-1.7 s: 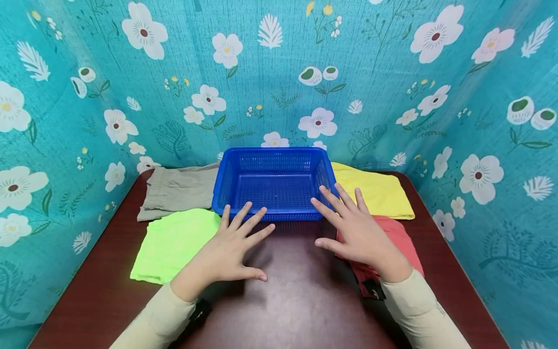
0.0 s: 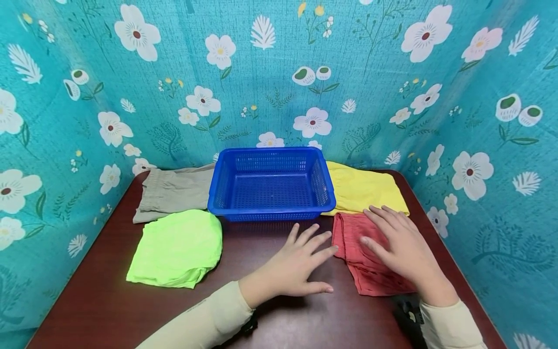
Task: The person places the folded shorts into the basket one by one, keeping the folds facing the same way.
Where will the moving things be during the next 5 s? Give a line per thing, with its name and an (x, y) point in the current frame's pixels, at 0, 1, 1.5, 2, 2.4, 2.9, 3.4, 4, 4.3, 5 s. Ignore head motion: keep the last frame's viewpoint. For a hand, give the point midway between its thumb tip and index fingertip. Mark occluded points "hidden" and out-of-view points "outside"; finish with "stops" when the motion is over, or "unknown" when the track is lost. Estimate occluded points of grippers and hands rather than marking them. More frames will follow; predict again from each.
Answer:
folded coral-red shorts: (371, 254) (371, 254) (371, 254) (375, 255) (375, 254) (374, 254) (369, 257) (360, 261) (358, 261) (349, 264)
left hand: (340, 269) (372, 268) (382, 266) (382, 271) (379, 271) (378, 272) (374, 275) (364, 277) (360, 278) (349, 281)
right hand: (368, 227) (383, 230) (390, 235) (392, 245) (390, 247) (387, 250) (383, 253) (376, 254) (372, 255) (362, 258)

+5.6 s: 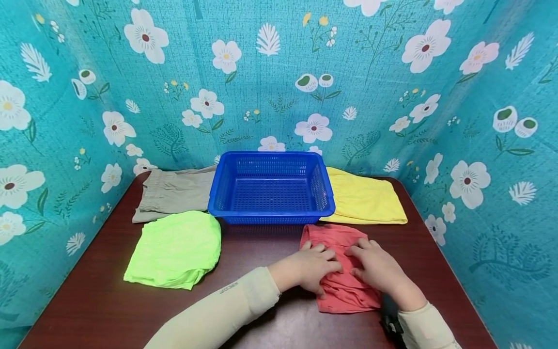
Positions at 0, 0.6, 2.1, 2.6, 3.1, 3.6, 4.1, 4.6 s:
folded coral-red shorts: (344, 267) (336, 268) (313, 269) (304, 268) (296, 267) (289, 266) stops
left hand: (339, 287) (331, 289) (307, 289) (300, 289) (292, 287) (284, 286) stops
right hand: (354, 264) (346, 265) (323, 264) (316, 263) (308, 262) (299, 261) stops

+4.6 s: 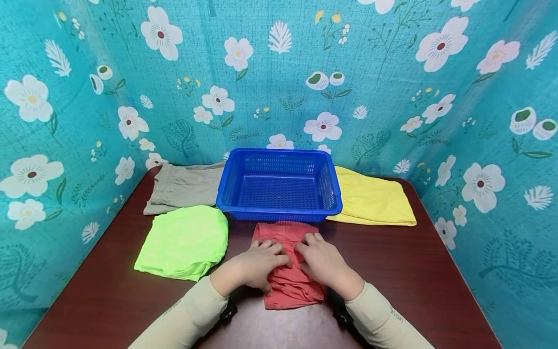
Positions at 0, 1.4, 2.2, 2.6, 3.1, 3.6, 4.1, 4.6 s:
left hand: (286, 282) (278, 245) (268, 242) (269, 251) (275, 247) (278, 243) stops
right hand: (303, 258) (315, 247) (322, 252) (320, 253) (319, 254) (320, 252) (318, 248) (317, 244)

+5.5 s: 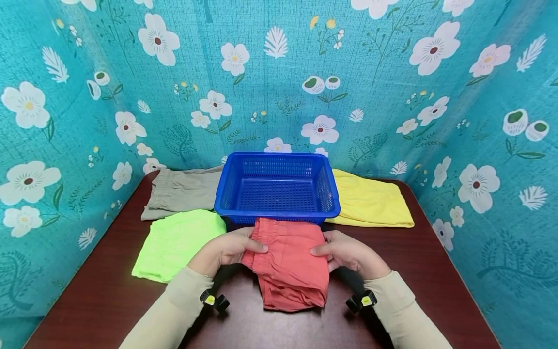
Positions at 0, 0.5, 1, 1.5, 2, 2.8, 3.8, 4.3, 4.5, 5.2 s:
folded coral-red shorts: (290, 262) (297, 261) (297, 257) (293, 242) (293, 233) (291, 234) (288, 218) (286, 205) (286, 200) (285, 187)
left hand: (277, 244) (283, 245) (281, 239) (274, 222) (273, 217) (271, 217) (269, 203) (268, 193) (269, 187) (269, 175)
right hand: (314, 250) (319, 244) (321, 238) (320, 228) (323, 219) (320, 219) (318, 206) (315, 195) (315, 190) (313, 178)

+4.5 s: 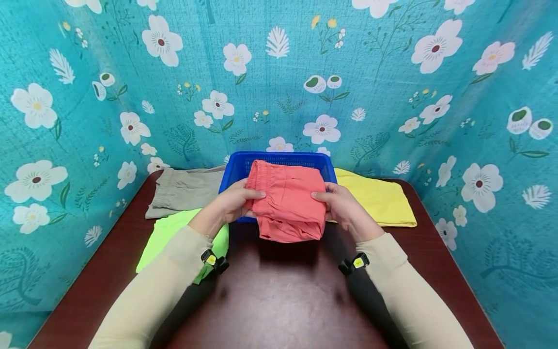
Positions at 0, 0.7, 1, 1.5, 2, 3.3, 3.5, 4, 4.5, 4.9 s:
folded coral-red shorts: (288, 199) (286, 186) (285, 182) (286, 178) (285, 176) (282, 179) (281, 180) (281, 182) stops
left hand: (270, 186) (271, 175) (270, 171) (270, 167) (270, 166) (267, 169) (267, 170) (267, 174) stops
right hand: (317, 189) (314, 177) (313, 174) (312, 170) (311, 168) (309, 170) (309, 171) (307, 175) (307, 179) (306, 180)

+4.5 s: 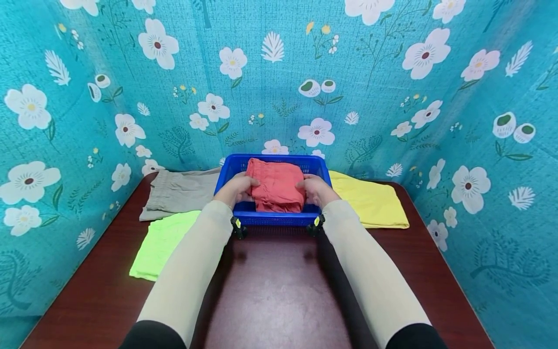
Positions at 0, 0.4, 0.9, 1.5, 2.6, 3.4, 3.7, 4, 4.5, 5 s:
left hand: (263, 179) (262, 179) (263, 183) (261, 184) (256, 195) unknown
right hand: (302, 181) (301, 182) (301, 189) (304, 199) stops

